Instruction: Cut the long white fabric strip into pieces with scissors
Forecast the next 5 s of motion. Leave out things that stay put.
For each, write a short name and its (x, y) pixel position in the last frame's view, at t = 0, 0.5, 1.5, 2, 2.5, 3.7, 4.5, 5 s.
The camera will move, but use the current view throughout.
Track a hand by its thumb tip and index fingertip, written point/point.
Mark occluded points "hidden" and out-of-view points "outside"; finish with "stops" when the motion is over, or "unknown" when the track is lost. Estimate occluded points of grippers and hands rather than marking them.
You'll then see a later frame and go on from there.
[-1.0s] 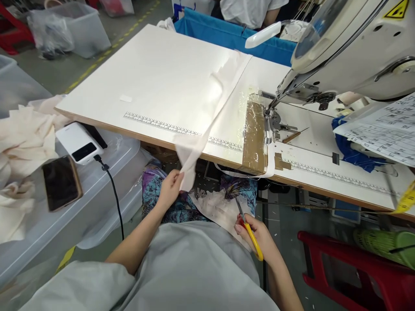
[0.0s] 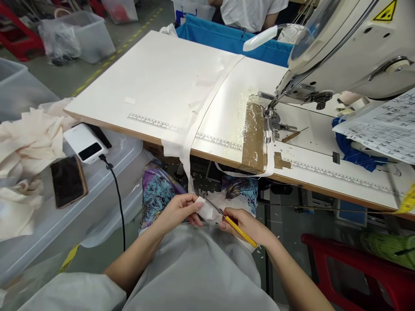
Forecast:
yellow and red scissors: (230, 222) (226, 217) (225, 208) (343, 240) hidden (221, 218) (231, 223) (239, 219)
long white fabric strip: (190, 138) (189, 137) (191, 134) (183, 152) (215, 135) (217, 131) (220, 124) (179, 131)
left hand: (208, 202)/(202, 210) (204, 196)/(200, 205) (215, 198)/(213, 203) (192, 115)/(189, 115) (197, 194)/(195, 200) (198, 201)/(193, 209) (200, 170)/(200, 165) (191, 201)/(193, 201)
right hand: (217, 226)/(232, 226) (212, 220)/(228, 221) (212, 208)/(222, 211) (311, 230)/(309, 236) unknown

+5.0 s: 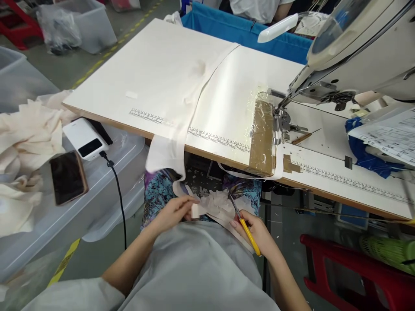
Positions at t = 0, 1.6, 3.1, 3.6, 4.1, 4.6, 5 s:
yellow and red scissors: (243, 223) (225, 219) (288, 255) (226, 225) (222, 221) (220, 219) (232, 226)
long white fabric strip: (184, 130) (182, 130) (219, 132) (219, 133) (219, 133) (219, 133) (223, 123)
left hand: (194, 202)/(196, 202) (207, 204)/(200, 213) (202, 206)/(199, 211) (199, 207)/(198, 214) (199, 206)/(196, 214) (200, 207)/(196, 216) (197, 172)/(197, 161)
right hand: (229, 222)/(241, 228) (213, 222)/(230, 223) (265, 246)/(264, 250) (214, 231)/(231, 230) (210, 223)/(228, 223) (207, 220)/(225, 221) (220, 225)/(237, 229)

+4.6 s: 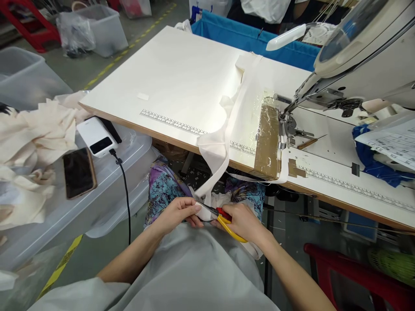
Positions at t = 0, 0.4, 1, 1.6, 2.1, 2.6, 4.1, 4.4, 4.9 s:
yellow and red scissors: (223, 220) (235, 228) (248, 227) (235, 225) (230, 223) (229, 221) (369, 310) (286, 259) (233, 228)
long white fabric strip: (226, 135) (229, 126) (212, 128) (212, 131) (211, 132) (210, 133) (217, 147) (225, 138) (230, 137)
left hand: (204, 206)/(200, 216) (202, 173)/(202, 162) (203, 202)/(206, 204) (212, 205)/(208, 212) (209, 202)/(204, 210) (211, 203)/(205, 211) (201, 173)/(198, 176) (210, 205)/(206, 208) (207, 211)/(204, 217)
right hand: (210, 220)/(228, 222) (223, 226)/(240, 231) (234, 224)/(247, 233) (221, 229)/(236, 230) (217, 225)/(235, 226) (217, 222)/(233, 224) (340, 295)/outside (270, 254)/(274, 262) (221, 233)/(236, 232)

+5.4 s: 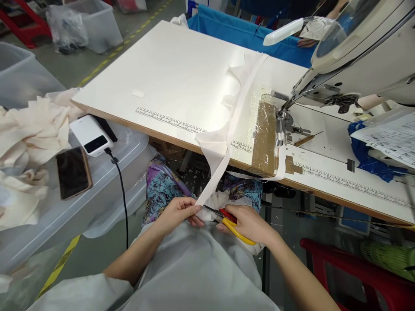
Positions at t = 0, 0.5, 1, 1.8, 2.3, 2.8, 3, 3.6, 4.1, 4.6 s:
yellow and red scissors: (228, 222) (227, 220) (235, 224) (244, 226) (234, 222) (230, 221) (230, 221) (234, 213) (368, 260) (297, 240)
long white fabric strip: (227, 135) (228, 133) (231, 122) (217, 131) (217, 131) (217, 131) (216, 131) (216, 133) (202, 160) (215, 136)
left hand: (205, 206)/(201, 213) (205, 207)/(200, 215) (197, 184)/(193, 169) (211, 210)/(215, 206) (212, 202)/(206, 208) (208, 200)/(203, 210) (208, 199)/(203, 209) (226, 200)/(220, 204) (203, 129)/(205, 124) (201, 188)/(198, 192)
right hand: (217, 225)/(232, 223) (215, 222)/(232, 222) (221, 222)/(239, 225) (231, 225)/(242, 231) (219, 225)/(235, 225) (217, 224)/(234, 225) (216, 223)/(235, 226) (221, 212)/(229, 214) (332, 237)/(328, 242) unknown

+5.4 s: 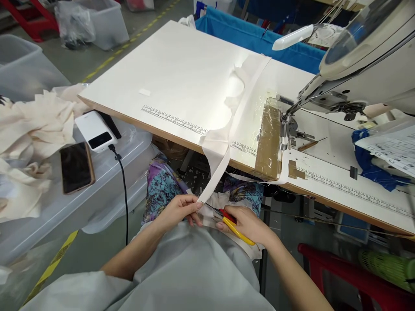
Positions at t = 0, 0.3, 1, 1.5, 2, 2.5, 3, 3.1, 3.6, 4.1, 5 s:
yellow and red scissors: (228, 222) (226, 219) (230, 223) (249, 229) (239, 228) (232, 222) (230, 225) (229, 225) (227, 220) (233, 213) (322, 295)
long white fabric strip: (228, 138) (228, 136) (233, 123) (225, 126) (218, 133) (216, 133) (216, 133) (216, 133) (217, 132) (218, 134) (219, 144)
left hand: (205, 204)/(201, 211) (205, 203)/(201, 210) (196, 184)/(194, 174) (191, 178)/(191, 180) (214, 210)/(210, 213) (211, 203)/(207, 209) (210, 200)/(204, 208) (210, 201)/(204, 208) (211, 203)/(204, 211) (226, 196)/(219, 199) (203, 188)/(197, 193)
right hand: (215, 223)/(234, 223) (215, 220)/(233, 222) (219, 221)/(235, 225) (234, 227)/(244, 234) (224, 229)/(235, 232) (219, 228)/(234, 228) (217, 224)/(235, 226) (216, 224)/(235, 226) (216, 221)/(233, 224) (219, 209)/(227, 214) (304, 278)/(304, 285)

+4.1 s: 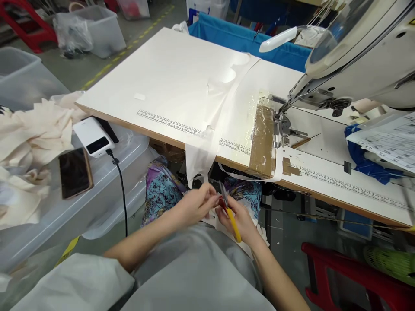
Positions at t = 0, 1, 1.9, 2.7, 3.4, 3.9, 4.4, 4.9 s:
yellow and red scissors: (230, 212) (321, 290) (226, 223) (225, 222) (240, 225) (244, 228) (234, 222) (232, 221)
long white fabric strip: (211, 134) (213, 144) (222, 139) (227, 128) (216, 125) (215, 128) (210, 136) (211, 134)
left hand: (221, 195)/(215, 198) (198, 187)/(194, 193) (202, 205)/(201, 213) (199, 201)/(199, 200) (185, 183)/(181, 185) (216, 203)/(211, 209) (212, 200)/(206, 212) (211, 199)/(205, 210)
right hand: (216, 208)/(223, 212) (302, 273)/(304, 281) (214, 227)/(231, 226) (215, 223)/(233, 225) (229, 225)/(241, 229) (229, 229)/(243, 232) (220, 227)/(238, 227) (218, 224)/(238, 227)

